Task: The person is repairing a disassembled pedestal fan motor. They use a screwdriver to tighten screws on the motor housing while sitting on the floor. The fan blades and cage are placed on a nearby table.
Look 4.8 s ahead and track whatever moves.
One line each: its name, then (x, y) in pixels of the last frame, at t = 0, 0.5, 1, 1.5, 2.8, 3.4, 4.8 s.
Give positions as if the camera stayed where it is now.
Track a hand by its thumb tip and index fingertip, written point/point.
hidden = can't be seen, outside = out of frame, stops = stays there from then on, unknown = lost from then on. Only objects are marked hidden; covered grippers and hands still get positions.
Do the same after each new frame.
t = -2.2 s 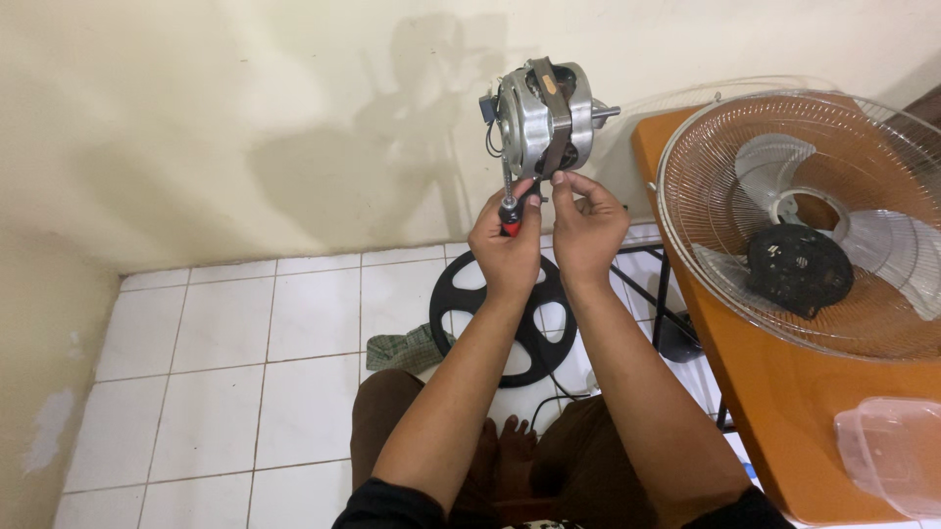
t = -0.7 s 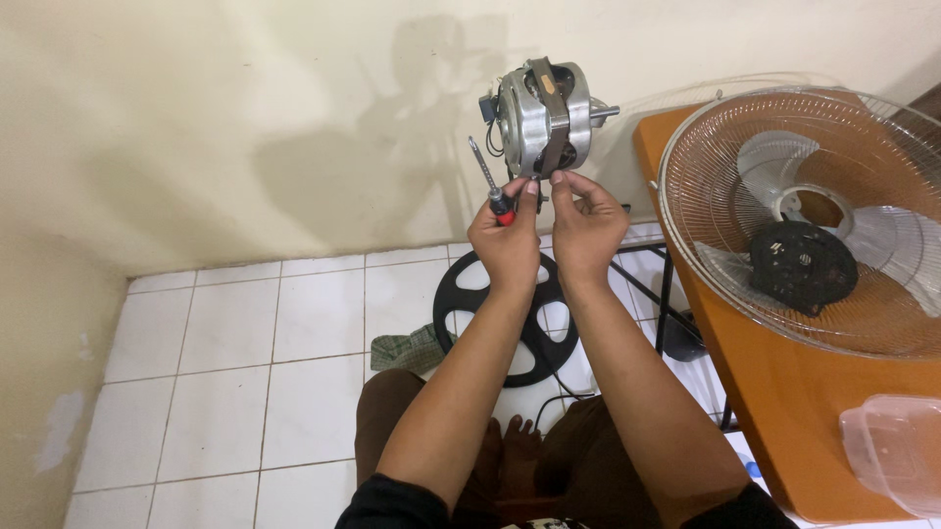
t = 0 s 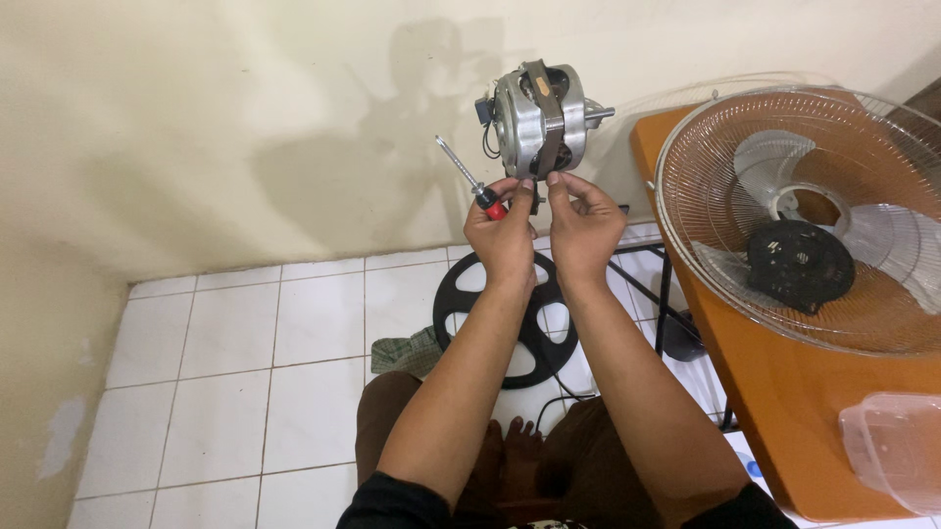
red and black screwdriver: (485, 198) (469, 221) (518, 389) (568, 320) (628, 202) (601, 200) (588, 199)
left hand: (527, 184)/(520, 183) (519, 210)/(512, 203) (545, 414)/(546, 388) (547, 370)/(548, 346) (527, 183)/(509, 183) (525, 179)/(518, 178) (520, 182)/(523, 171)
right hand: (552, 177)/(554, 175) (581, 183)/(565, 180) (527, 407)/(514, 367) (585, 317)/(568, 308) (593, 200)/(592, 179) (568, 198)/(578, 180) (547, 196)/(562, 179)

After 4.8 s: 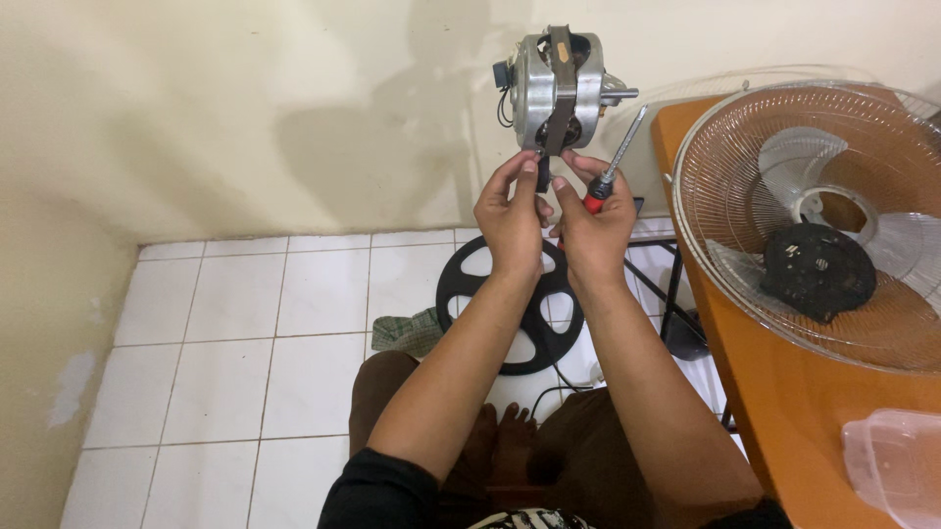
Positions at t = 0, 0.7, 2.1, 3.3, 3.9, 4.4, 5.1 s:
red and black screwdriver: (601, 187) (601, 187) (622, 185) (630, 177) (633, 170) (637, 162) (648, 154)
left hand: (532, 164)/(535, 154) (535, 167)/(535, 155) (550, 179)/(539, 146) stops
right hand: (558, 181)/(576, 164) (558, 181)/(577, 169) (639, 177)/(615, 181) (623, 184)/(621, 168) (626, 180)/(625, 164) (630, 173)/(627, 152) (650, 170)/(656, 139)

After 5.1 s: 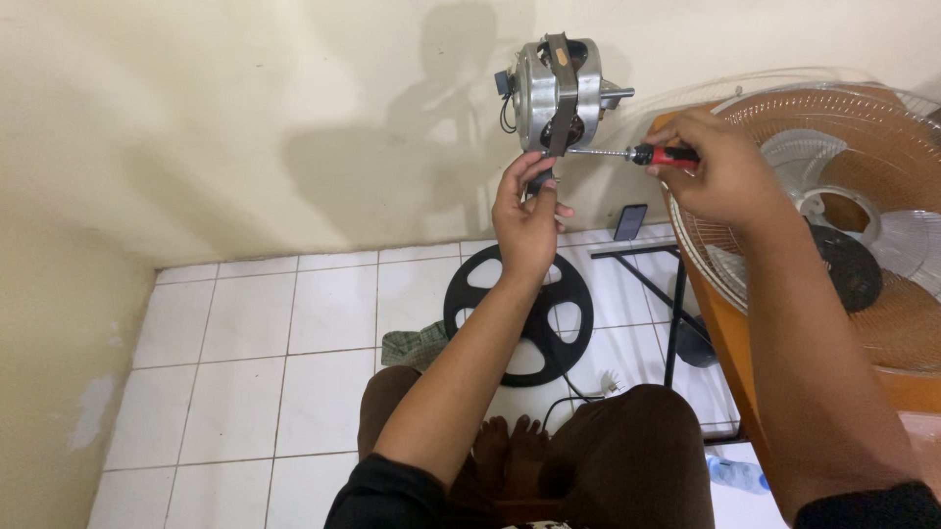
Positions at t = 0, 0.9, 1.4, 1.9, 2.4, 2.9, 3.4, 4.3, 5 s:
right hand: (645, 170)/(650, 140) (669, 158)/(675, 135) (671, 150)/(672, 140) (683, 136)/(688, 124) (692, 137)/(690, 123) (707, 126)/(694, 126) (709, 122)/(686, 136) (699, 142)/(692, 125) (705, 140)/(692, 127)

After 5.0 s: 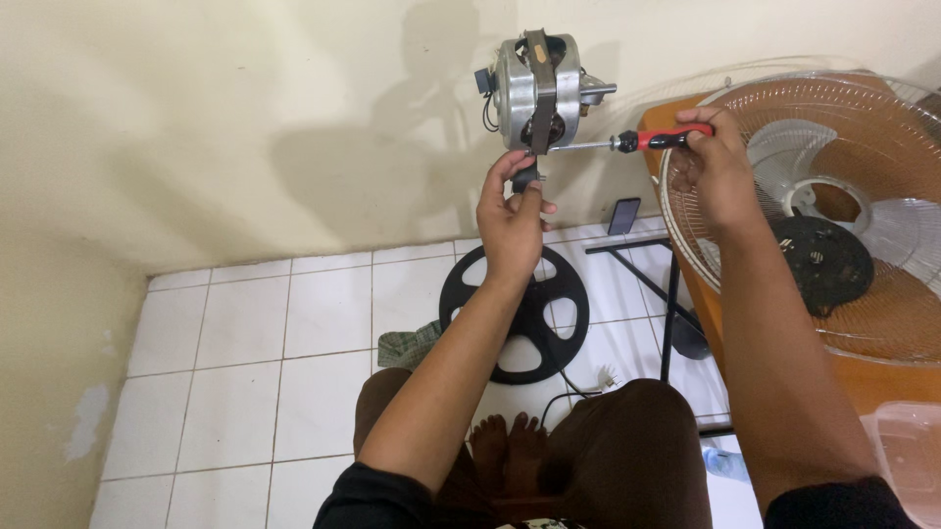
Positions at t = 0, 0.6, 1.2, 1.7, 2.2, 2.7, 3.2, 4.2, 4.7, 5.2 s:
left hand: (537, 186)/(523, 155) (537, 189)/(523, 157) (542, 188)/(526, 157) (540, 188)/(526, 157) (545, 190)/(526, 159) (541, 197)/(525, 160) (542, 202)/(523, 163) stops
right hand: (697, 135)/(684, 122) (692, 124)/(683, 135) (693, 125)/(683, 144) (697, 116)/(684, 141) (694, 122)/(675, 123) (689, 127)/(677, 130) (689, 146)/(674, 132) (691, 139)/(676, 139) (693, 149)/(679, 136) (692, 141)/(679, 144)

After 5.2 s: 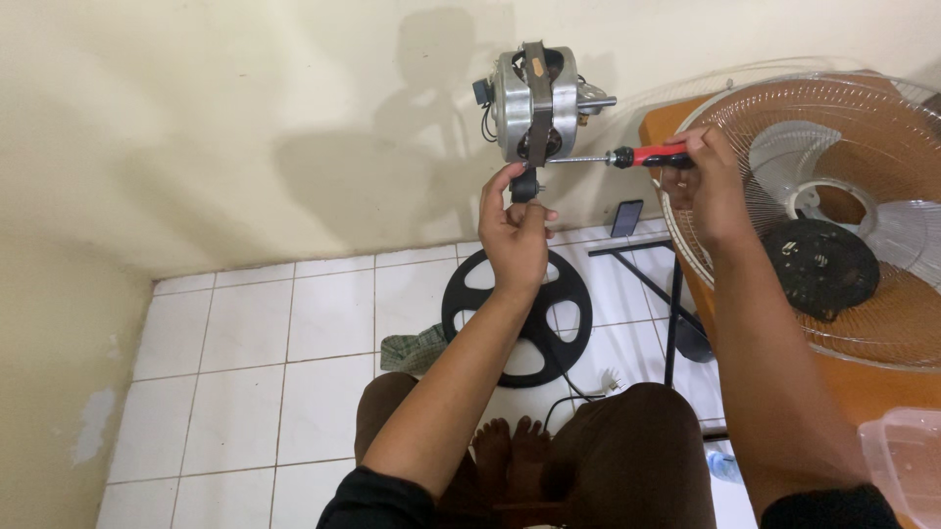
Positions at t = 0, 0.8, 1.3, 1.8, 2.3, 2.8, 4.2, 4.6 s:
right hand: (690, 139)/(676, 142) (683, 141)/(670, 154) (696, 141)/(683, 156) (706, 140)/(696, 127) (694, 146)/(676, 162) (696, 149)/(688, 144) (687, 158)/(678, 165) (684, 154)/(677, 180)

